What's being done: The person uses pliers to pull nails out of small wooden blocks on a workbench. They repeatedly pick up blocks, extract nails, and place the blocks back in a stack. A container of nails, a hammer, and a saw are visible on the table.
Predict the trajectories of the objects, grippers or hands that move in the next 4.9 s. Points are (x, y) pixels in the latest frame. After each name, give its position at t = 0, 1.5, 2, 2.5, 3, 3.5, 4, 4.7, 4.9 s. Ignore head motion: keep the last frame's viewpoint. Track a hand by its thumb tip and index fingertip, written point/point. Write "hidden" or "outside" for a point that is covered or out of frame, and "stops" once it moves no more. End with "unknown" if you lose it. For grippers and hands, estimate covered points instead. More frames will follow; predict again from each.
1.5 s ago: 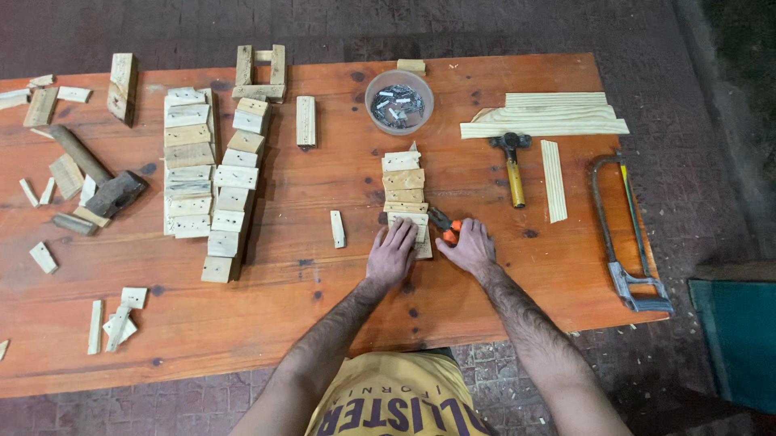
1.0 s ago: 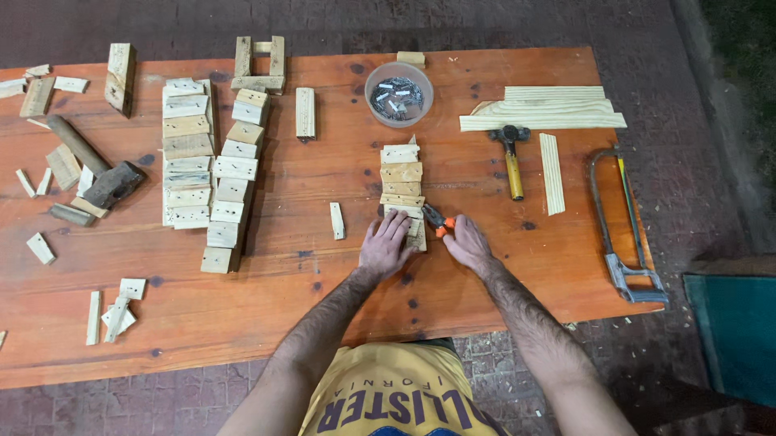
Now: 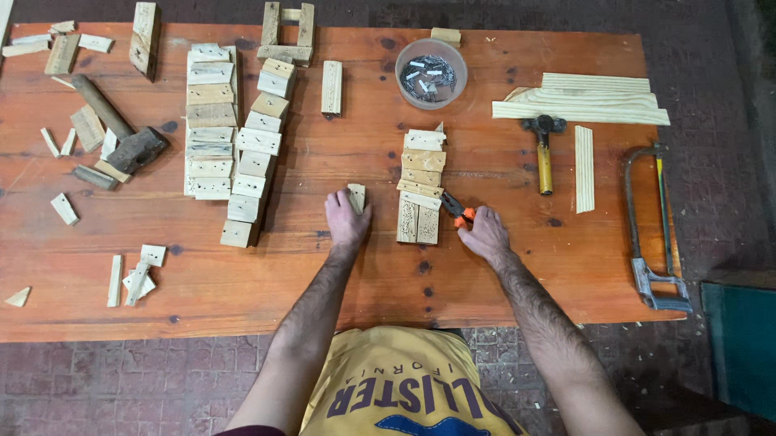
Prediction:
orange-handled pliers: (464, 216) (451, 217) (448, 215) (450, 213) (448, 210) (444, 206) (441, 202) (469, 221) (465, 220)
left hand: (368, 207)/(348, 192) (424, 216)/(423, 204) (425, 221)/(419, 204) (437, 236)/(422, 204) (440, 244)/(423, 208) (438, 240)/(422, 209) (435, 234)/(419, 205) (421, 214)/(420, 215) (417, 216)/(418, 214)
right hand: (462, 227)/(475, 216) (455, 225)/(462, 214) (441, 227)/(457, 212) (445, 229)/(464, 209) (448, 228)/(464, 207) (436, 233)/(454, 214) (433, 224)/(451, 204) (459, 237)/(471, 219) (456, 235)/(468, 217)

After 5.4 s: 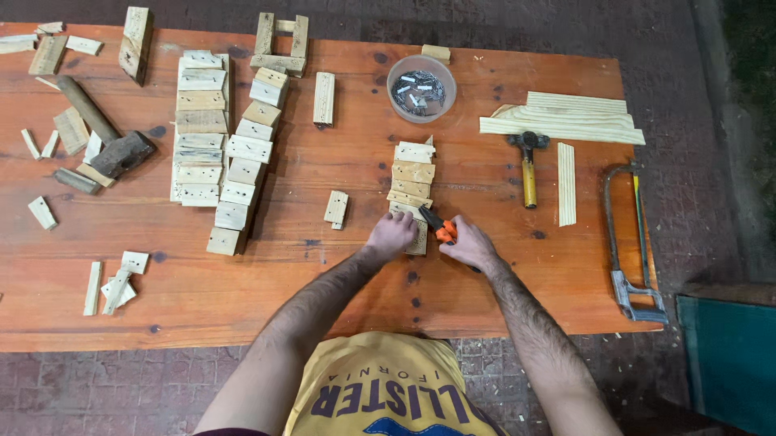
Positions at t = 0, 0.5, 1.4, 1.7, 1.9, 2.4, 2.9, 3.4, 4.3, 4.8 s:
orange-handled pliers: (446, 231) (446, 232) (451, 224) (435, 219) (421, 217) (416, 210) (414, 206) (413, 207) (406, 204) (408, 199)
left hand: (408, 229)/(410, 229) (414, 233)/(414, 231) (334, 206)/(325, 208) (364, 218)/(359, 215) (391, 226)/(380, 215) (409, 245)/(410, 230) (414, 244)/(412, 221) (418, 245)/(411, 227) (413, 238)/(412, 236) (401, 236)/(415, 219)
right hand: (438, 247)/(450, 229) (439, 249)/(450, 229) (448, 235)/(459, 220) (436, 233)/(446, 211) (424, 232)/(433, 208) (415, 227)/(429, 198) (420, 224)/(425, 194) (425, 223)/(421, 193) (422, 213)/(409, 191) (425, 212)/(410, 183)

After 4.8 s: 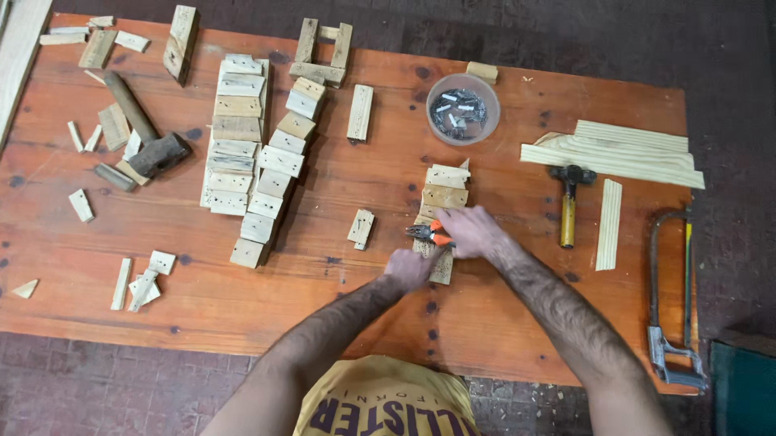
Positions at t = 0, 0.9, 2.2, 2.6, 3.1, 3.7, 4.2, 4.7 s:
orange-handled pliers: (438, 234) (441, 234) (451, 243) (455, 242) (470, 239) stops
left hand: (426, 268)/(442, 251) (429, 275)/(428, 241) (431, 269)/(433, 250) (437, 245)/(424, 237) (441, 247)/(436, 247) (430, 245)/(428, 241) (442, 241)/(446, 220) (440, 234)/(447, 229)
right hand: (455, 249)/(441, 216) (453, 255)/(446, 225) (464, 262)/(457, 231) (453, 267)/(458, 230) (478, 257)/(475, 225) (476, 263)/(472, 228) (484, 260)/(483, 225) (480, 263)/(478, 228)

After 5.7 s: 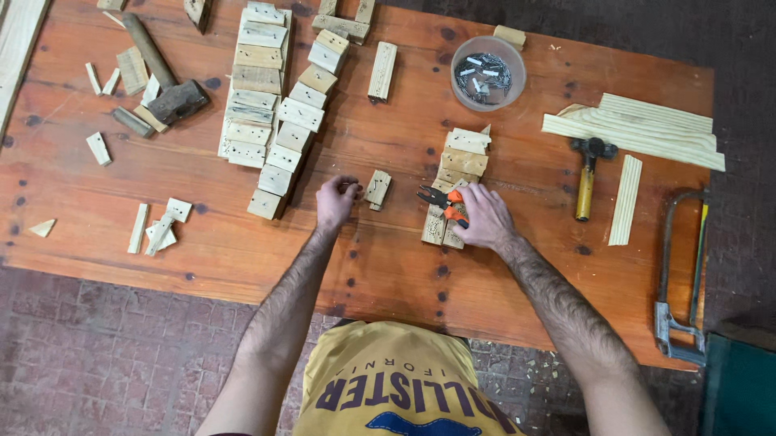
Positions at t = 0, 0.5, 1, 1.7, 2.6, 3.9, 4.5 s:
orange-handled pliers: (453, 206) (485, 204) (501, 215) (491, 209) (494, 202) (480, 204) (463, 195)
narrow pale wood slat: (438, 206) (438, 206) (462, 188) (453, 198) (462, 201) (450, 206) (450, 206)
left hand: (358, 188)/(360, 182) (362, 179)/(364, 173) (455, 212)/(464, 200) (444, 217)/(452, 210) (463, 230)/(466, 194) (393, 204)/(390, 201) (421, 237)/(422, 229)
right hand: (458, 226)/(456, 193) (485, 228)/(492, 193) (499, 239)/(510, 206) (493, 229)/(498, 198) (505, 223)/(505, 197) (487, 230)/(484, 187) (469, 217)/(466, 172)

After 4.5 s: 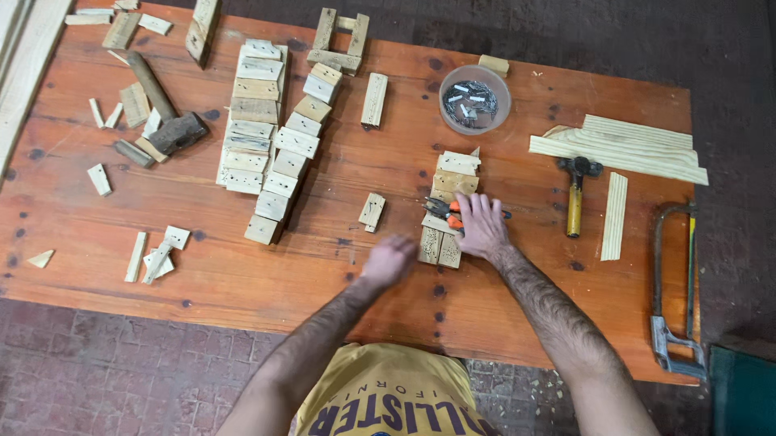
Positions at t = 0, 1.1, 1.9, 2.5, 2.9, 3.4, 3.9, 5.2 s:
orange-handled pliers: (455, 214) (455, 213) (459, 186) (458, 215) (458, 225) (490, 221) (488, 214) (503, 233)
left hand: (416, 257)/(417, 249) (449, 262)/(458, 231) (452, 253)/(458, 216) (436, 207)/(433, 199) (405, 207)/(404, 203) (368, 233)/(368, 227) (438, 236)/(443, 222) (442, 236)/(448, 224)
right hand: (461, 236)/(457, 193) (458, 233)/(465, 203) (458, 207)/(469, 172) (458, 233)/(460, 210) (462, 248)/(455, 221) (490, 243)/(493, 220) (498, 239)/(500, 203) (503, 256)/(514, 221)

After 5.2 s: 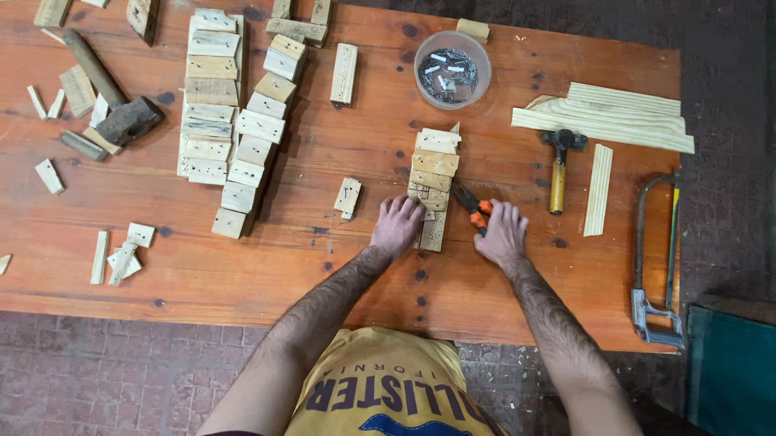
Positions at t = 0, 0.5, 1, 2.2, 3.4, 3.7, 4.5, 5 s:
narrow pale wood slat: (418, 213) (421, 225) (425, 209) (330, 215) (345, 196) stops
narrow tan wood slat: (427, 205) (427, 205) (424, 206) (335, 217) (346, 199) stops
left hand: (418, 222)/(424, 208) (411, 236)/(415, 217) (418, 220)/(421, 204) (330, 225)/(329, 214) (316, 226)/(313, 219) (320, 229)/(317, 227) (331, 236)/(329, 234) (358, 236)/(358, 227)
right hand: (481, 239)/(492, 202) (481, 248)/(500, 213) (476, 243)/(498, 210) (342, 193)/(337, 188) (347, 230)/(342, 223) (339, 228)/(334, 224) (339, 239)/(340, 235) (358, 239)/(358, 231)

